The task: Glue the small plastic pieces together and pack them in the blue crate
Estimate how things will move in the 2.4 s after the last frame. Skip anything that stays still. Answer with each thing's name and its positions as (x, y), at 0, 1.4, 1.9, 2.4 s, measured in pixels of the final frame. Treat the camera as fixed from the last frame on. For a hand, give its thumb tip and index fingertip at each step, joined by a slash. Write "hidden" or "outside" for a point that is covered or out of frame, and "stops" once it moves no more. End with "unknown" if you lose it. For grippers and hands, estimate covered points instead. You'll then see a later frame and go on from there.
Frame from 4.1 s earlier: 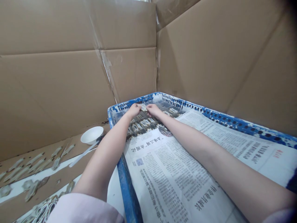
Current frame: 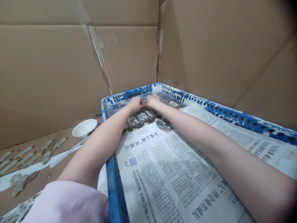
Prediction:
right hand: (143, 107)/(142, 103) (147, 104)/(146, 102) (147, 106)/(148, 103) (139, 98)/(145, 107)

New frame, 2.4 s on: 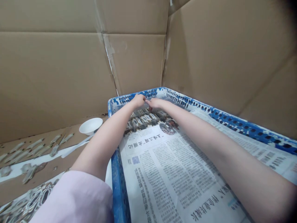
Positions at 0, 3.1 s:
right hand: (144, 100)/(150, 109) (21, 174)/(30, 164)

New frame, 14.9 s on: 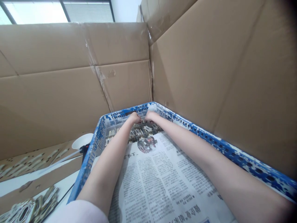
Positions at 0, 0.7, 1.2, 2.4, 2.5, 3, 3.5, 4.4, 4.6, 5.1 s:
right hand: (144, 122)/(148, 121) (147, 122)/(148, 120) (146, 122)/(147, 119) (146, 122)/(147, 121) (148, 123)/(147, 122) (147, 121)/(146, 120) (146, 120)/(144, 120) (150, 120)/(150, 117) (148, 115)/(149, 115) (148, 115)/(149, 116)

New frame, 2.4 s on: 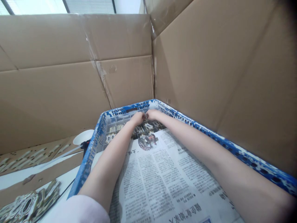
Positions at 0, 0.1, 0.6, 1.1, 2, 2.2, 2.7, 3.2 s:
left hand: (142, 119)/(146, 120) (142, 120)/(146, 121) (142, 120)/(147, 119) (141, 120)/(146, 119) (141, 121)/(147, 119) (141, 121)/(147, 118) (145, 119)/(148, 115) (151, 111)/(148, 108)
right hand: (147, 119)/(148, 119) (149, 121)/(148, 120) (148, 118)/(147, 117) (147, 118)/(145, 117) (151, 118)/(151, 114) (149, 112)/(150, 112) (149, 112)/(151, 113) (148, 108)/(150, 111)

